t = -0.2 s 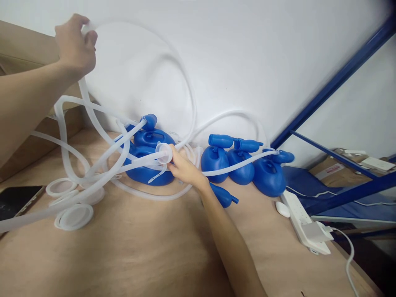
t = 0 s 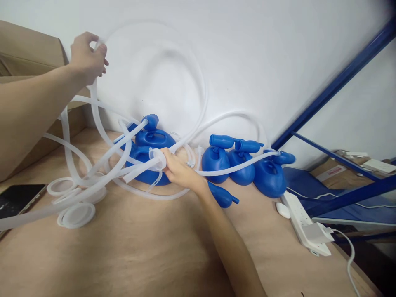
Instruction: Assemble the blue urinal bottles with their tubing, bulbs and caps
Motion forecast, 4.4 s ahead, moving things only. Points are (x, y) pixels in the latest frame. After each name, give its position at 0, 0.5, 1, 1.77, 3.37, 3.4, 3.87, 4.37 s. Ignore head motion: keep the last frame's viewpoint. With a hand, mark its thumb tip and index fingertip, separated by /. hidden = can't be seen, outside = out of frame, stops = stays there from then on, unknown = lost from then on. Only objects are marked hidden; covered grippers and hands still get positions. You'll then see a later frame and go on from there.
blue urinal bottle: (146, 169) (146, 169) (146, 169) (146, 169) (146, 169) (146, 169) (146, 169) (172, 171)
white corrugated tube with cap: (127, 22) (124, 61) (121, 57) (103, 70) (97, 45) (99, 45) (126, 75) (246, 111)
left hand: (104, 43)/(97, 39) (118, 63)/(117, 52) (120, 59)/(115, 53) (105, 80)/(96, 77) unknown
right hand: (167, 166)/(155, 157) (164, 169)/(160, 159) (182, 160)/(178, 143) (177, 167)/(178, 143) (159, 168)/(168, 155) (158, 168)/(167, 155) (159, 159)/(168, 148) (180, 153)/(186, 137)

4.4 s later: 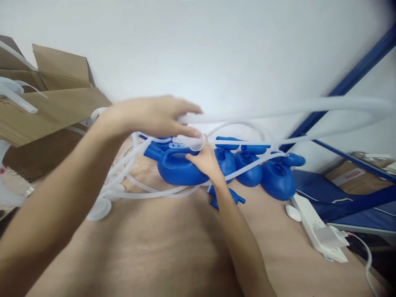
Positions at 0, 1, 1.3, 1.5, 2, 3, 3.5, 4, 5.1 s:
blue urinal bottle: (181, 168) (179, 178) (179, 178) (179, 178) (179, 178) (178, 177) (185, 173) (185, 173) (185, 178)
white corrugated tube with cap: (247, 113) (178, 143) (182, 153) (183, 143) (214, 153) (191, 124) (133, 149) (61, 180) (101, 173)
left hand: (202, 135)/(198, 118) (156, 134)/(160, 132) (165, 148)/(162, 149) (166, 129)/(162, 129) (171, 142)/(180, 128) (147, 122)/(149, 114) unknown
right hand: (187, 153)/(193, 138) (184, 157)/(183, 152) (195, 142)/(191, 143) (183, 152)/(180, 145) (197, 143)/(174, 146) (180, 167)/(174, 156) (192, 159)/(189, 155) (189, 157)/(191, 159) (186, 161)/(190, 162)

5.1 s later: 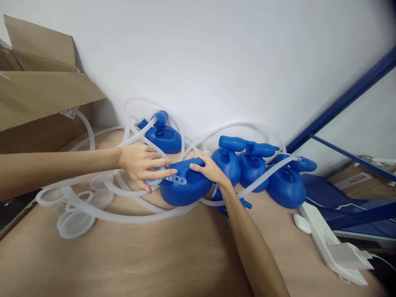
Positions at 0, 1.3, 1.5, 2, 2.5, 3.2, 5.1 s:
blue urinal bottle: (184, 183) (186, 178) (184, 178) (180, 179) (179, 180) (179, 180) (232, 139)
white corrugated tube with cap: (80, 177) (40, 187) (41, 186) (42, 185) (46, 185) (48, 184) (153, 88)
left hand: (157, 182)/(169, 168) (169, 159)/(177, 153) (169, 160)/(171, 162) (166, 159)/(168, 161) (166, 160)/(167, 163) (168, 156)/(161, 157) (123, 156)/(136, 152)
right hand: (187, 163)/(191, 164) (188, 159)/(191, 160) (187, 158)/(191, 159) (174, 165)/(169, 161) (173, 169)/(168, 167) (171, 169)/(166, 165) (253, 131)/(261, 123)

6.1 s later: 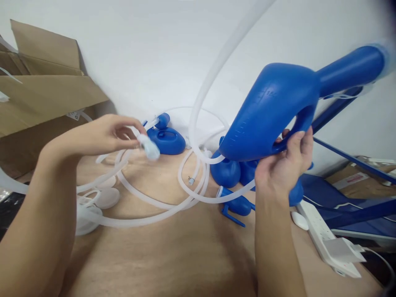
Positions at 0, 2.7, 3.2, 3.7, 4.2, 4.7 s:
blue urinal bottle: (278, 111) (161, 161) (163, 150) (168, 161) (182, 168) (182, 168)
white corrugated tube with cap: (217, 66) (57, 87) (46, 88) (48, 117) (52, 155) (56, 158)
blue bulb funnel with handle: (238, 205) (238, 205) (238, 205) (238, 205) (236, 204) (235, 155)
right hand: (300, 130)/(306, 126) (179, 152)/(176, 143) (176, 141)/(174, 131) (174, 164)/(180, 142) (226, 206)/(219, 190) (238, 158)/(248, 139)

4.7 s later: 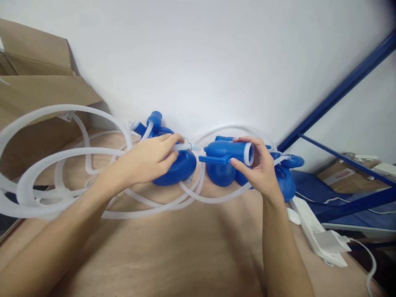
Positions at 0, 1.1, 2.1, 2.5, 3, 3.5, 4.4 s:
white corrugated tube with cap: (46, 161) (49, 161) (58, 158) (57, 160) (65, 164) (64, 166) (53, 164)
blue bulb funnel with handle: (226, 154) (239, 181) (234, 171) (235, 170) (226, 173) (223, 174) (231, 173)
left hand: (179, 149)/(182, 146) (176, 157)/(188, 149) (182, 151)/(181, 145) (187, 159)/(175, 167) (195, 164)/(175, 180) (197, 164)/(177, 180) (199, 165)/(182, 177)
right hand: (231, 157)/(241, 138) (241, 199)/(237, 157) (233, 176)/(236, 148) (245, 170)/(234, 158) (238, 167)/(222, 164) (233, 168)/(216, 164) (239, 165)/(223, 162)

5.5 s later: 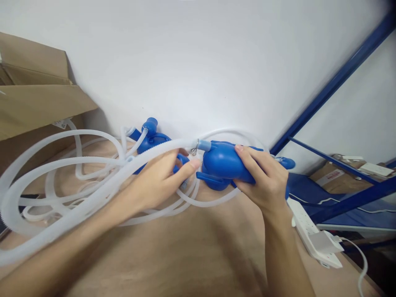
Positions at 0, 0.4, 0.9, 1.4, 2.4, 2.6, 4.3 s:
white corrugated tube with cap: (68, 219) (71, 216) (77, 220) (70, 197) (96, 162) (101, 135) hidden
blue bulb funnel with handle: (230, 162) (225, 166) (222, 163) (221, 168) (279, 145) (275, 145) hidden
left hand: (198, 162)/(191, 167) (189, 157)/(181, 175) (194, 157)/(178, 178) (191, 155)/(180, 176) unknown
right hand: (239, 163)/(236, 143) (234, 165)/(228, 146) (232, 162)/(217, 153) (228, 171)/(219, 150) (257, 154)/(286, 136) (259, 154)/(290, 142) unknown

